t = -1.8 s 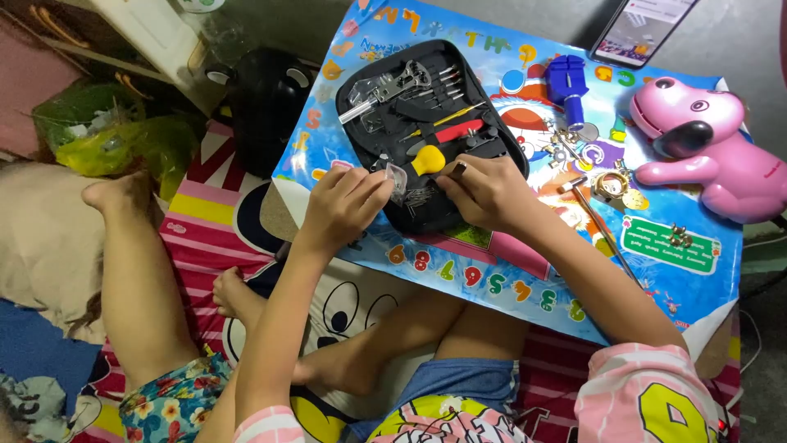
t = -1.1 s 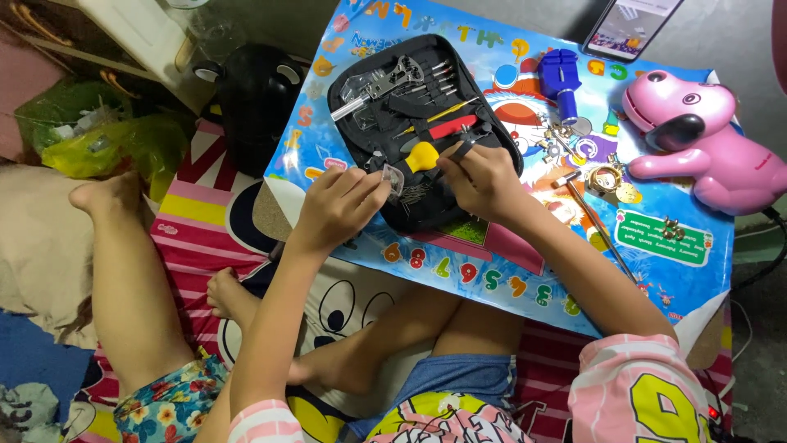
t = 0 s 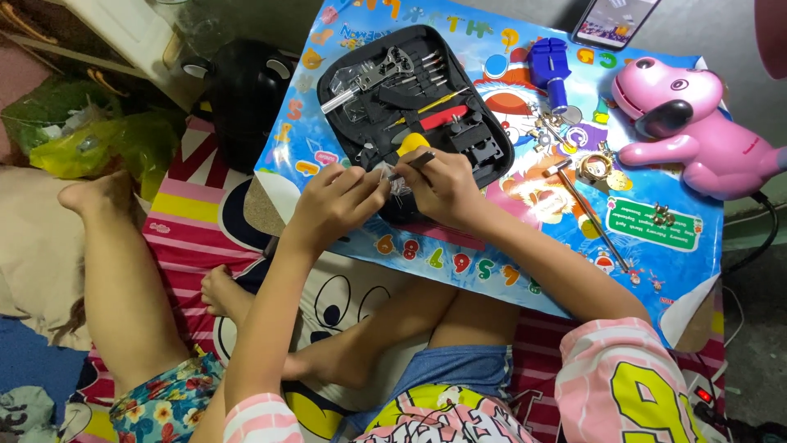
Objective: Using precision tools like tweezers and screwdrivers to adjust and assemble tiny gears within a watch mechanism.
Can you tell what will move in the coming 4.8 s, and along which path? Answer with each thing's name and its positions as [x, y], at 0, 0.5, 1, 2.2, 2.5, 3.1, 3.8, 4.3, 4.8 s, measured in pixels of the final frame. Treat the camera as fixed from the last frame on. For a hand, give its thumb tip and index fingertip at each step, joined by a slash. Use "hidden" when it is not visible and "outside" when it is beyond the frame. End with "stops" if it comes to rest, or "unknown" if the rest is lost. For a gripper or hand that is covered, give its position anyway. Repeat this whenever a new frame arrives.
dark metal tweezers: [414, 162] [433, 151] [429, 153] [448, 139] [413, 159] [455, 160] [441, 147] [440, 152] [461, 131]
right hand: [400, 166]/[402, 172] [421, 153]/[421, 163] [419, 157]/[418, 161] [442, 132]/[430, 151] [398, 162]/[402, 172] [456, 148]/[441, 162] [424, 155]/[425, 158] [423, 159]/[423, 166] [467, 113]/[452, 133]

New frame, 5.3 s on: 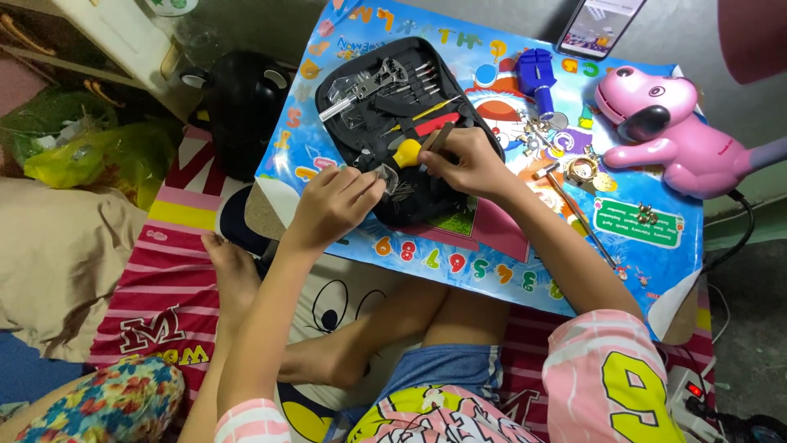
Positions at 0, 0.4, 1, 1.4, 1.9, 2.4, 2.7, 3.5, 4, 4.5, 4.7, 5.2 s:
dark metal tweezers: [435, 144] [433, 159] [430, 157] [438, 152] [450, 136] [428, 155] [415, 164] [427, 185] [427, 188] [429, 195] [433, 194] [478, 176]
small clear plastic bag: [386, 177] [388, 180] [387, 182] [386, 182] [384, 182] [384, 179] [382, 178] [394, 175] [398, 168] [400, 173] [402, 174] [396, 178]
right hand: [422, 152]/[424, 163] [415, 170]/[428, 175] [412, 172]/[428, 178] [415, 161]/[426, 177] [422, 144]/[428, 166] [400, 163]/[419, 188] [392, 173]/[413, 190] [397, 178]/[416, 194] [407, 180]/[422, 191] [410, 185]/[422, 191] [411, 182]/[425, 190] [453, 170]/[451, 187]

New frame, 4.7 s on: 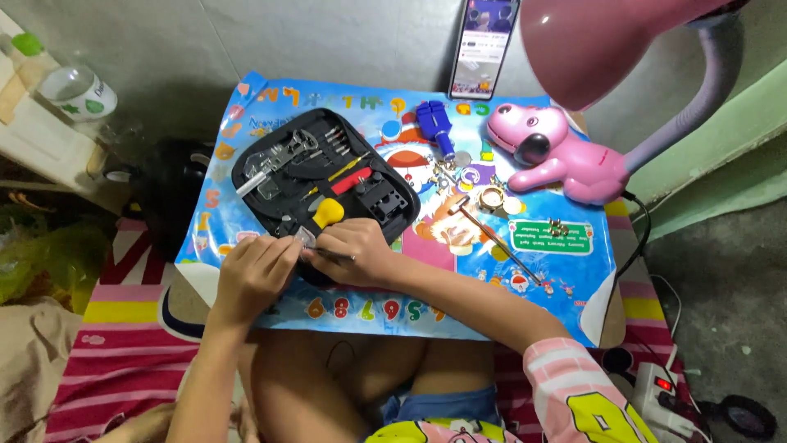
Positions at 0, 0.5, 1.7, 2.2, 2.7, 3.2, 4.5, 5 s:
dark metal tweezers: [332, 255] [373, 230] [349, 246] [353, 242] [350, 247] [353, 240] [357, 234] [362, 221]
small clear plastic bag: [305, 239] [297, 244] [297, 247] [293, 247] [295, 249] [291, 249] [299, 250] [299, 250]
left hand: [296, 249]/[301, 239] [290, 248]/[293, 241] [295, 245]/[292, 251] [293, 245]/[288, 253] [296, 248]/[289, 253] [290, 247]/[288, 251] [296, 254]/[293, 253] [300, 254]/[299, 254]
right hand: [306, 248]/[325, 252] [345, 230]/[352, 244] [327, 246]/[352, 246] [322, 241]/[347, 242] [322, 244]/[344, 246] [326, 242]/[345, 243] [328, 230]/[347, 240] [341, 220]/[347, 241]

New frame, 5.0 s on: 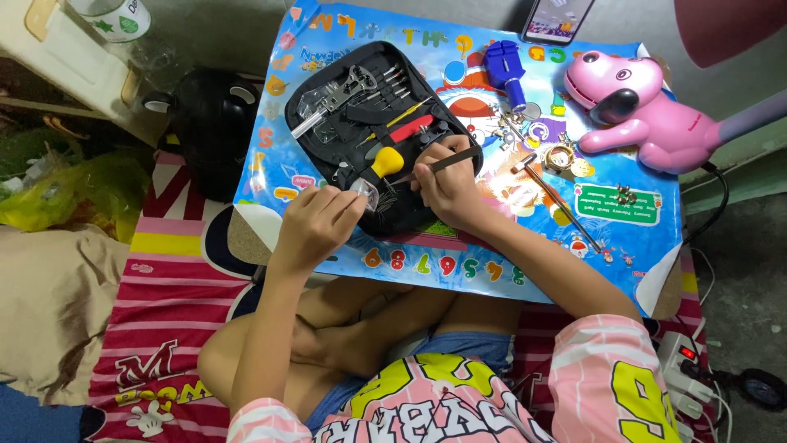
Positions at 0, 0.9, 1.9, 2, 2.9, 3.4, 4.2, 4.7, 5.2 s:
dark metal tweezers: [437, 165] [410, 190] [434, 197] [431, 197] [420, 190] [421, 193] [421, 194] [434, 181] [440, 168]
left hand: [363, 198]/[365, 198] [370, 207]/[373, 204] [355, 192]/[356, 190] [349, 188]/[352, 189] [359, 190]/[356, 189] [362, 193]/[361, 194] stops
right hand: [418, 163]/[416, 186] [383, 190]/[393, 209] [409, 200]/[423, 205] [407, 197]/[420, 203] [402, 188]/[423, 197] [398, 192]/[414, 200] [399, 190]/[415, 199] [408, 180]/[418, 194] [415, 163]/[414, 193]

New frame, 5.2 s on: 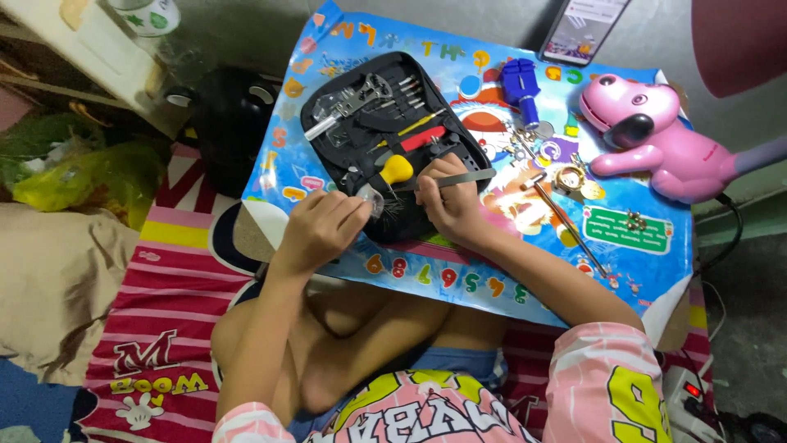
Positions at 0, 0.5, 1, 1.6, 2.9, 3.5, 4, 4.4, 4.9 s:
dark metal tweezers: [449, 181] [442, 194] [432, 198] [412, 215] [433, 200] [424, 205] [437, 203] stops
small clear plastic bag: [370, 199] [371, 197] [374, 199] [383, 203] [350, 194] [345, 188] [348, 194] stops
left hand: [369, 201]/[370, 203] [371, 204]/[373, 205] [375, 210]/[376, 207] [377, 210]/[383, 210] [365, 204]/[353, 172] [363, 194]/[350, 164] [362, 190]/[355, 167] stops
right hand: [425, 174]/[422, 203] [411, 188]/[414, 213] [407, 190]/[413, 212] [384, 206]/[405, 222] [408, 188]/[403, 183] [401, 195]/[416, 200] [415, 199]/[428, 205] [410, 204]/[425, 207] [408, 197]/[428, 207]

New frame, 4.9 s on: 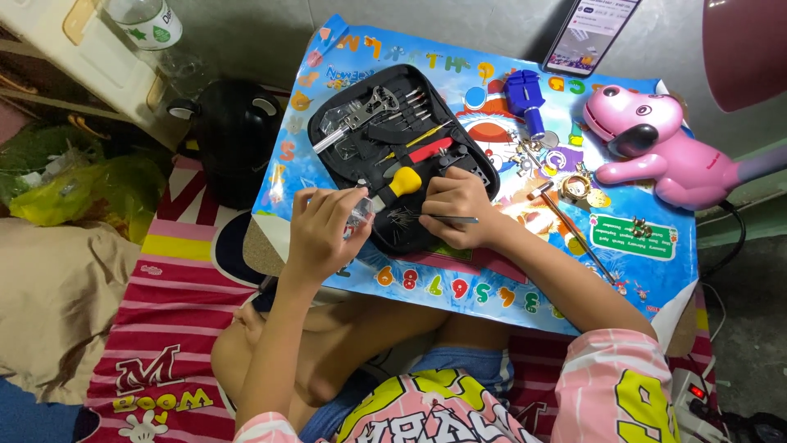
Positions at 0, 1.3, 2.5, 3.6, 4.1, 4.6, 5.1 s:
dark metal tweezers: [446, 219] [437, 186] [443, 222] [430, 201] [445, 187] [435, 198] [435, 216]
small clear plastic bag: [359, 214] [373, 218] [374, 225] stops
left hand: [374, 208]/[368, 187] [382, 221]/[375, 195] [379, 224]/[378, 201] [381, 226]/[378, 205] [379, 226]/[375, 203] [381, 225]/[379, 204] [385, 230]/[380, 204]
right hand: [417, 215]/[436, 224] [416, 189]/[411, 218] [417, 216]/[441, 222] [409, 202]/[430, 216] [418, 192]/[435, 218] [409, 206]/[421, 224] [417, 218]/[447, 224]

